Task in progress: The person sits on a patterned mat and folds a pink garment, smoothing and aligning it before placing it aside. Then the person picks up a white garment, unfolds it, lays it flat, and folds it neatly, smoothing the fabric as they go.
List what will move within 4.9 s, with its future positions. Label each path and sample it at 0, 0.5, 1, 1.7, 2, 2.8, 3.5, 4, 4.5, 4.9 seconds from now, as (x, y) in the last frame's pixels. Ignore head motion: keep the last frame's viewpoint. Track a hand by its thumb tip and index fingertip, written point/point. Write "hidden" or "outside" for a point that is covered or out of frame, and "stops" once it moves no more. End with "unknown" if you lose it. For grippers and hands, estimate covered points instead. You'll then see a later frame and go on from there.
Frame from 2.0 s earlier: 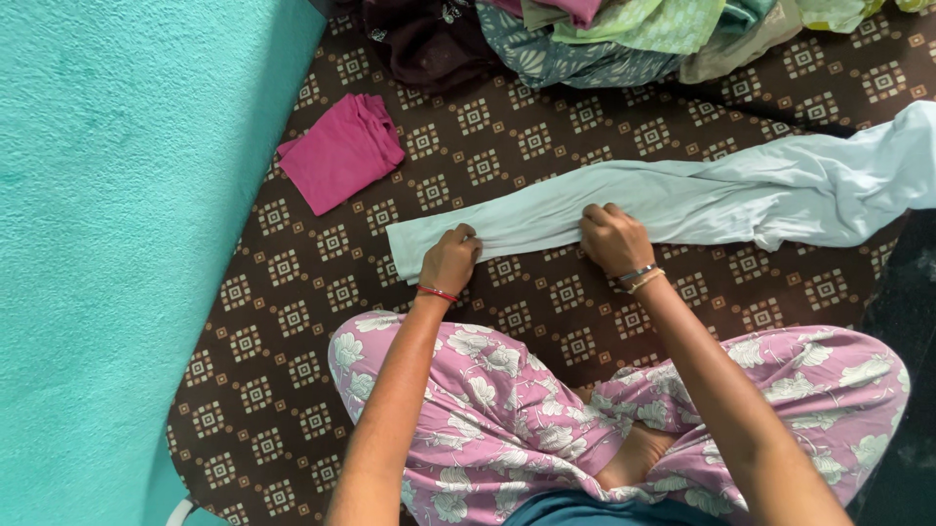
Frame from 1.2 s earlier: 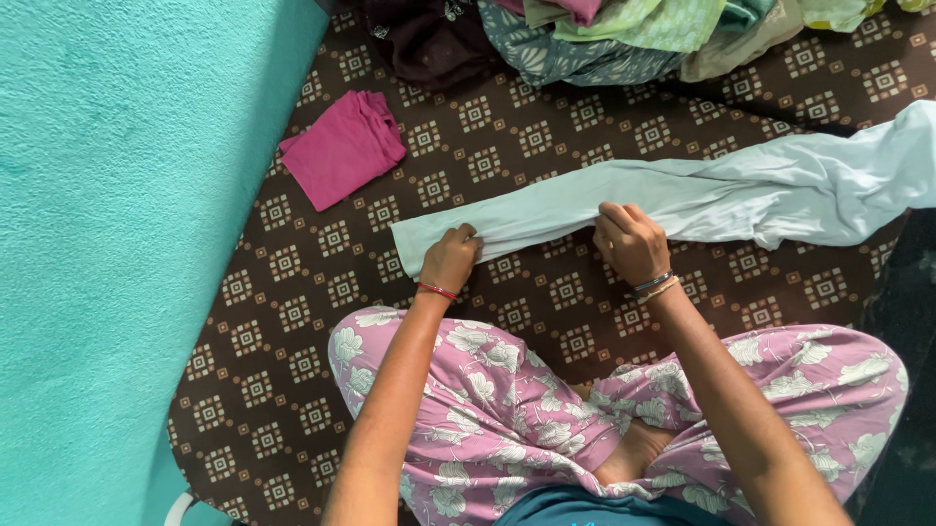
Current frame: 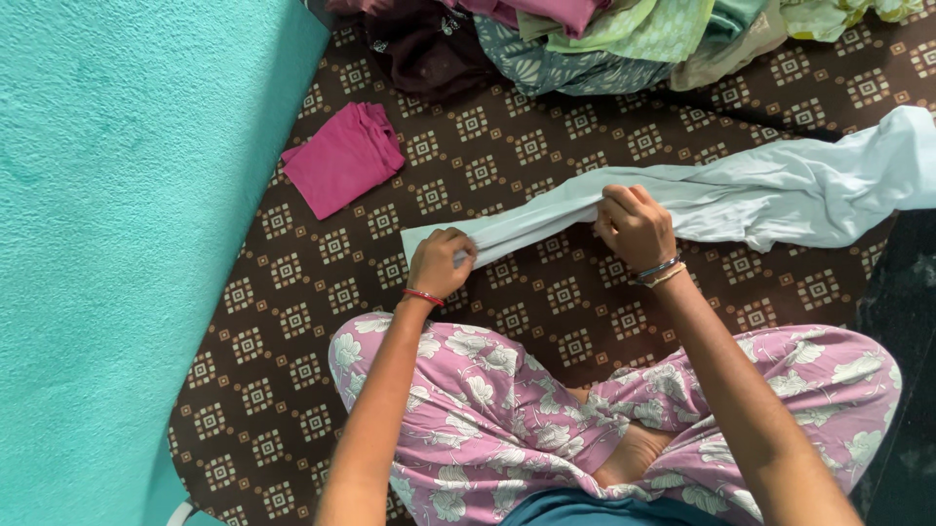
white leggings: (695, 202) (703, 208) (700, 205) (702, 219) (676, 228) (662, 214) (658, 224) (648, 228) (664, 226) (666, 225)
left hand: (469, 256)/(469, 252) (494, 271)/(476, 263) (439, 257)/(440, 246) (423, 243)/(425, 238) (422, 303)/(425, 294) (428, 278)/(406, 280) (407, 273)/(380, 258) (390, 279)/(399, 269) (499, 267)/(481, 230) (519, 304)/(476, 231)
right hand: (607, 209)/(607, 208) (613, 209)/(615, 202) (608, 228)/(613, 223) (618, 220)/(625, 223) (594, 291)/(596, 288) (565, 207)/(567, 195) (540, 251)/(543, 237) (576, 294)/(565, 281) (476, 257)/(480, 228) (568, 241)/(598, 201)

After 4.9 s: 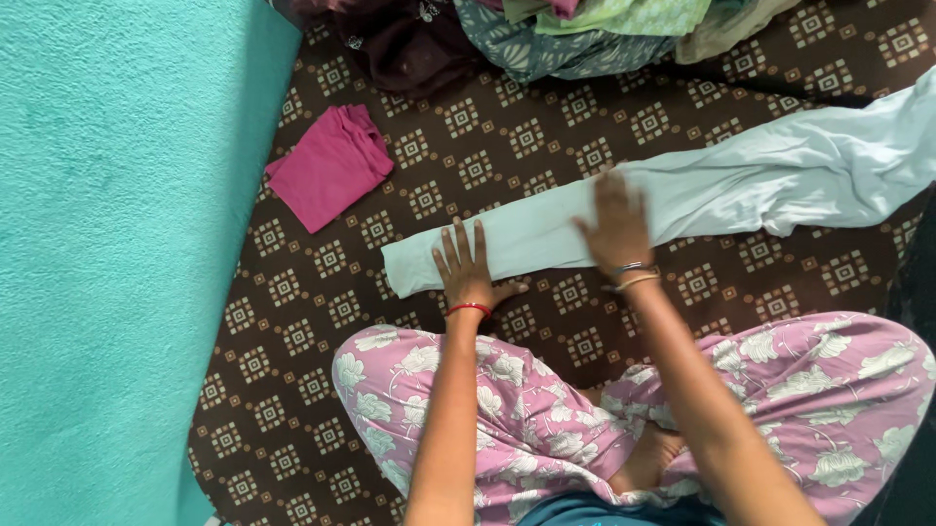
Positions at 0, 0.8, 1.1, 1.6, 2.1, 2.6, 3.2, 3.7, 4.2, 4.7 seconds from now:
white leggings: (677, 196) (676, 200) (682, 193) (683, 193) (604, 229) (621, 223) (621, 208) (611, 220) (629, 216) (617, 226)
left hand: (527, 292)/(475, 221) (430, 269)/(398, 273) (421, 264)/(411, 250) (401, 258)/(369, 244) (297, 308)/(281, 308) (539, 228)/(524, 199) (628, 175)/(608, 164) (588, 168)/(595, 143) (544, 211)/(534, 178) (554, 198)/(544, 191)
right hand: (572, 222)/(601, 176) (479, 290)/(483, 246) (581, 252)/(612, 205) (544, 254)/(573, 211) (535, 312)/(536, 276) (735, 199)/(748, 202) (704, 234)/(703, 245) (709, 284)/(734, 271) (620, 293)/(626, 270) (598, 291)/(592, 278)

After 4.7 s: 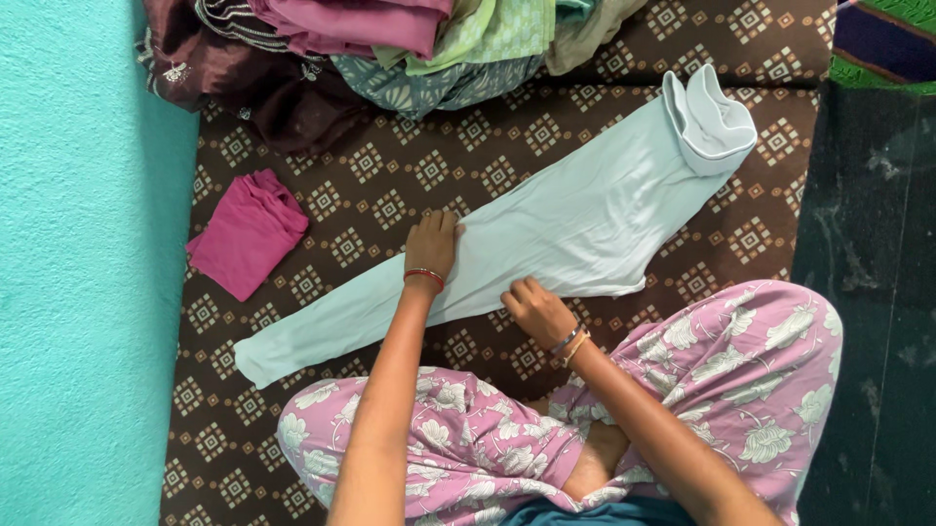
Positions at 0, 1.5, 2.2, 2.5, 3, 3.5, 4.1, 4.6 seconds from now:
white leggings: (524, 243) (505, 234) (524, 232) (523, 245) (526, 247) (504, 254) stops
left hand: (462, 227)/(452, 222) (486, 267)/(484, 236) (395, 262)/(359, 246) (425, 268)/(413, 256) (486, 269)/(459, 233) (650, 289)/(633, 230) (637, 307)/(642, 280) (611, 262)/(594, 214)
right hand: (519, 308)/(511, 297) (494, 260)/(493, 225) (634, 139)/(655, 99) (563, 196)/(572, 161) (607, 175)/(624, 132) (705, 185)/(734, 160) (728, 170)/(769, 144) (570, 199)/(585, 150)

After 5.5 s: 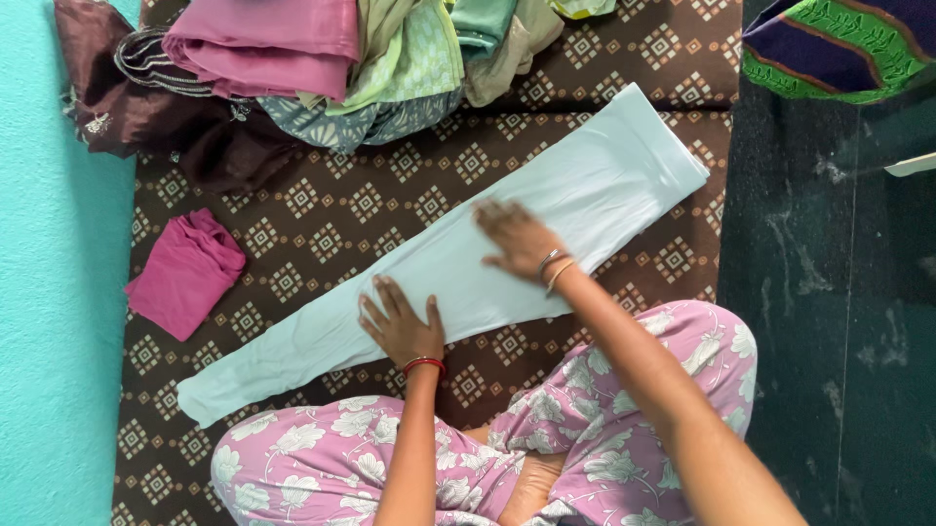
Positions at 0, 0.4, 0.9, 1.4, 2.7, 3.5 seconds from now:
white leggings: (461, 270) (469, 264) (462, 236) (483, 240) (444, 259) (450, 268)
left hand: (431, 296)/(384, 277) (437, 279)/(387, 265) (542, 261)/(523, 217) (429, 294)/(404, 261) (206, 385)/(197, 396) (171, 384)/(118, 391)
right hand: (484, 262)/(477, 213) (576, 173)/(590, 128) (596, 150)/(616, 97) (438, 263)/(434, 220) (344, 320)/(348, 272) (329, 370)/(314, 323)

